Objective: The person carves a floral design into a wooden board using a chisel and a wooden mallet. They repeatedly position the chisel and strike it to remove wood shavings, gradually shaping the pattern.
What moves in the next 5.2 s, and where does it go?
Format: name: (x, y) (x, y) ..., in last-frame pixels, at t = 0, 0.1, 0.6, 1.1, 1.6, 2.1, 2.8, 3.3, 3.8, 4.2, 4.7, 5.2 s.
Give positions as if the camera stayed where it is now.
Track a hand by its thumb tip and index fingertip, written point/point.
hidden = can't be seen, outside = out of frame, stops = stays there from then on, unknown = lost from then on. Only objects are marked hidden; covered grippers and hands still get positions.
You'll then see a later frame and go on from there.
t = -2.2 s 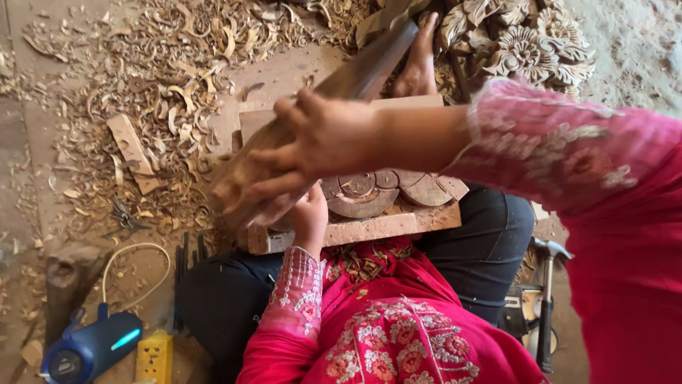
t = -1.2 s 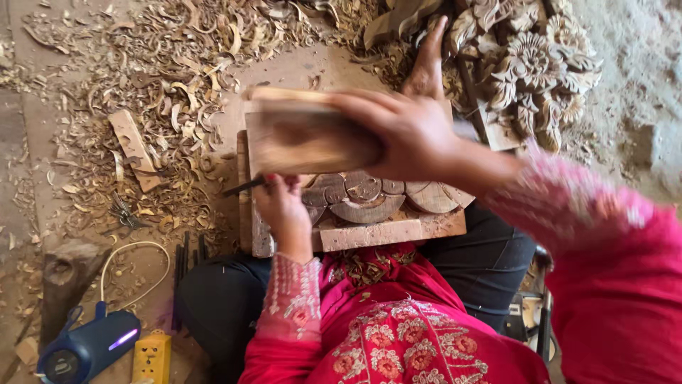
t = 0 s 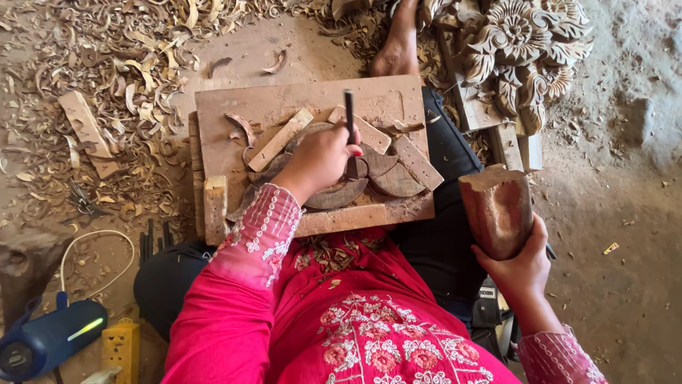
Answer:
wooden mallet: (498, 213) (495, 211) (451, 73) (524, 45) (457, 109) (546, 104) (463, 163) (525, 176) (472, 196) (410, 201) (406, 206) (404, 203)
metal chisel: (351, 133) (358, 133) (375, 123) (387, 127) (395, 143) (402, 143) (395, 171) (396, 177) (384, 186) (259, 112) (300, 220) (260, 145)
left hand: (360, 146)/(353, 142) (365, 147)/(358, 140) (371, 145)/(370, 137) (378, 158)/(375, 147) (377, 161)/(378, 152) (378, 166)/(381, 160) (376, 180)/(380, 176) (370, 187)/(375, 183) (363, 187)/(371, 185) (278, 119)/(277, 121) (307, 225)/(311, 225) (276, 154)/(271, 150)
right hand: (476, 247)/(534, 214) (477, 247)/(533, 213) (460, 113)/(501, 49) (477, 102)/(543, 49) (464, 145)/(494, 83) (494, 152)/(559, 108) (467, 196)/(505, 152) (474, 213)/(541, 180) (450, 240)/(503, 197) (410, 245)/(442, 191) (402, 246)/(436, 194) (402, 245)/(436, 192)

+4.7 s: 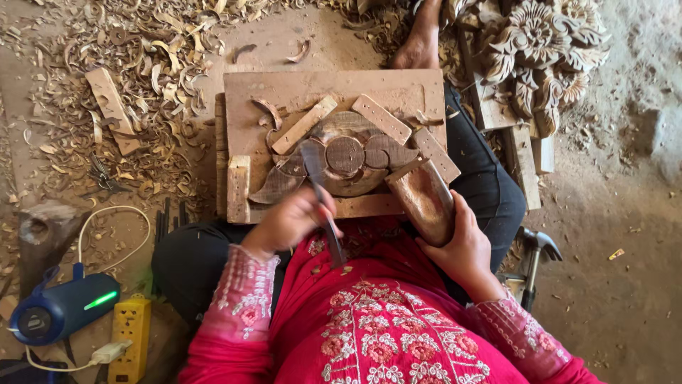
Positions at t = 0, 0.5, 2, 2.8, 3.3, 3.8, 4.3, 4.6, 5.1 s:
wooden mallet: (424, 201) (422, 198) outside (269, 89) (251, 63) (257, 103) (415, 140) (479, 178) (408, 65)
metal chisel: (323, 205) (289, 130) (288, 134) (300, 154) (292, 144) (299, 161) (269, 172) (276, 158) (299, 121)
left hand: (330, 210)/(333, 211) (303, 139)/(298, 135) (309, 139)/(302, 139) (311, 146)/(303, 145) (314, 148)/(304, 149) (310, 152)/(310, 158) (289, 167)/(284, 168) (295, 154)/(290, 153) (316, 130)/(305, 126)
right hand: (418, 240)/(455, 190) (417, 238)/(455, 188) (293, 44)/outside (308, 85)/(243, 54) (282, 81)/(221, 14) (289, 128)/(222, 71) (421, 190)/(447, 122) (471, 218)/(513, 167) (413, 135)/(459, 45)

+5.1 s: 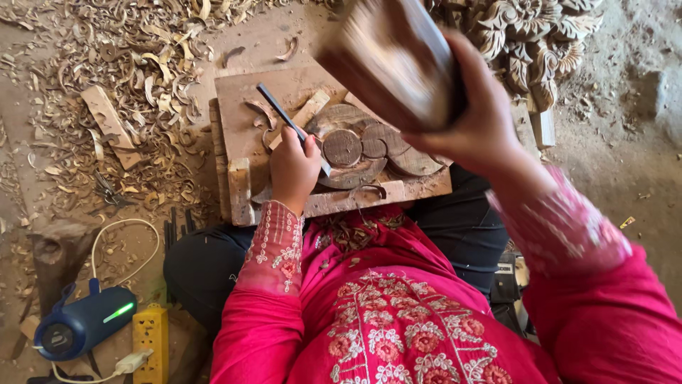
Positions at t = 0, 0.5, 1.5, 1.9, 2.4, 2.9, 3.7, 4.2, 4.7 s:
wooden mallet: (396, 64) (267, 48) (456, 147) (505, 174) (490, 175) (481, 175) (419, 172) stops
metal chisel: (294, 128) (295, 131) (299, 170) (304, 175) (309, 182) (374, 218) (326, 204) stops
left hand: (312, 135)/(301, 133) (312, 137)/(304, 136) (307, 180)/(310, 170) (311, 173)/(316, 174) (323, 195)/(316, 180) (375, 219)/(377, 215) (332, 209)/(320, 199) stops
right hand: (409, 133)/(447, 39) (309, 67)/(271, 24) (457, 192)/(486, 132) (492, 213)/(541, 170) (481, 215)/(526, 170) (476, 214)/(522, 169) (416, 213)/(451, 160) stops

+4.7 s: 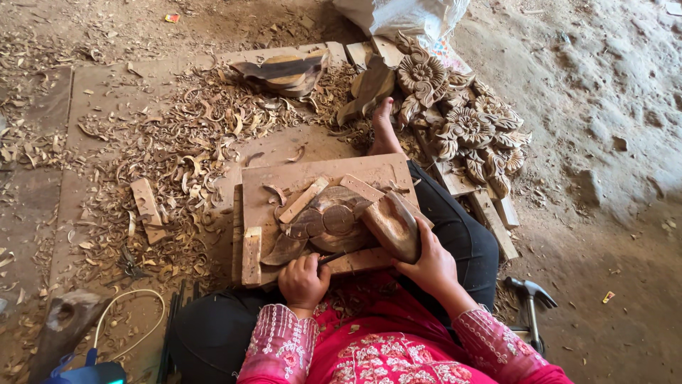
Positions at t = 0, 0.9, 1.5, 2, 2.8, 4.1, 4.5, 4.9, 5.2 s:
wooden mallet: (393, 226) (396, 221) (402, 233) (405, 229) (405, 233) (388, 149) (373, 137) (372, 102) (348, 117)
metal chisel: (320, 261) (305, 256) (136, 296) (203, 225) (354, 203) (342, 163) (331, 166) (321, 163) (314, 161)
left hand: (324, 262)/(316, 256) (311, 257)/(304, 255) (95, 300)/(94, 299) (219, 225)/(218, 216) (372, 218)/(349, 215) (343, 157)/(344, 169) (333, 155)/(335, 167) (321, 153)/(325, 166) (315, 153)/(321, 166)
right hand: (394, 262)/(419, 216) (397, 258)/(421, 213) (399, 264)/(430, 226) (401, 263)/(429, 223) (399, 269)/(431, 222) (394, 171)/(418, 125) (387, 159)/(391, 121) (376, 135)/(383, 89) (361, 134)/(355, 96)

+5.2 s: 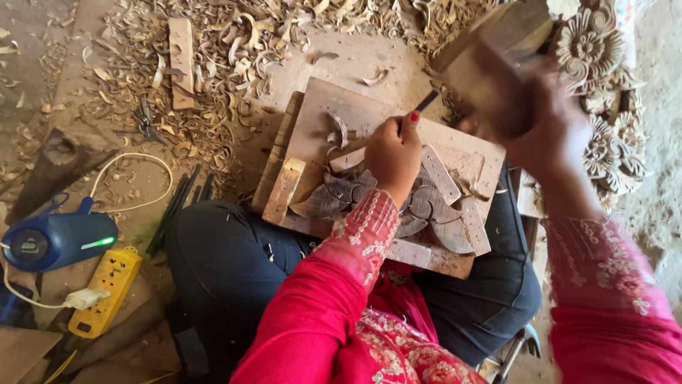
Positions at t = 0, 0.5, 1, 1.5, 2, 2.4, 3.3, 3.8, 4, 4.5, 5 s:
wooden mallet: (492, 87) (548, 93) (501, 107) (475, 154) (529, 192) (492, 237) (449, 251) (466, 248) (451, 241) (444, 240) (449, 243)
metal chisel: (407, 119) (410, 120) (414, 135) (419, 149) (415, 172) (407, 202) (385, 203) (301, 171) (309, 167) (232, 70) (421, 203)
left hand: (415, 112)/(411, 128) (414, 117)/(407, 130) (418, 127)/(408, 142) (426, 145)/(413, 160) (429, 171)/(408, 177) (427, 205)/(400, 207) (416, 221)/(397, 215) (341, 168)/(320, 169) (326, 162)/(321, 164) (242, 76)/(241, 86) (442, 215)/(432, 202)
right hand: (490, 118)/(528, 67) (511, 110)/(577, 81) (476, 154)/(533, 109) (474, 190)/(537, 148) (490, 216)/(572, 177) (470, 258)/(513, 207) (435, 284)/(488, 236) (446, 279)/(502, 239) (432, 278)/(481, 239) (428, 280)/(470, 239) (428, 275)/(482, 242)

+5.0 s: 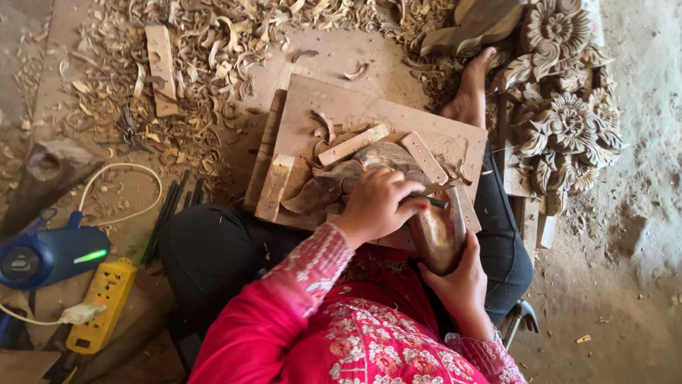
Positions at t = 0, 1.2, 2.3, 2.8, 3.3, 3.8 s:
wooden mallet: (439, 233) (466, 200) (451, 179) (493, 211) (444, 233) (464, 238)
metal chisel: (407, 195) (359, 183) (387, 173) (386, 204) (276, 161) (343, 177)
left hand: (428, 205)/(418, 194) (406, 205)/(382, 207) (410, 167)/(388, 182) (429, 241)/(410, 232) (291, 158)/(287, 155) (354, 177)/(350, 175)
right hand: (421, 266)/(470, 229) (444, 240)/(495, 179) (438, 226)/(487, 156) (471, 249)/(512, 190) (432, 271)/(481, 225) (447, 276)/(495, 241)

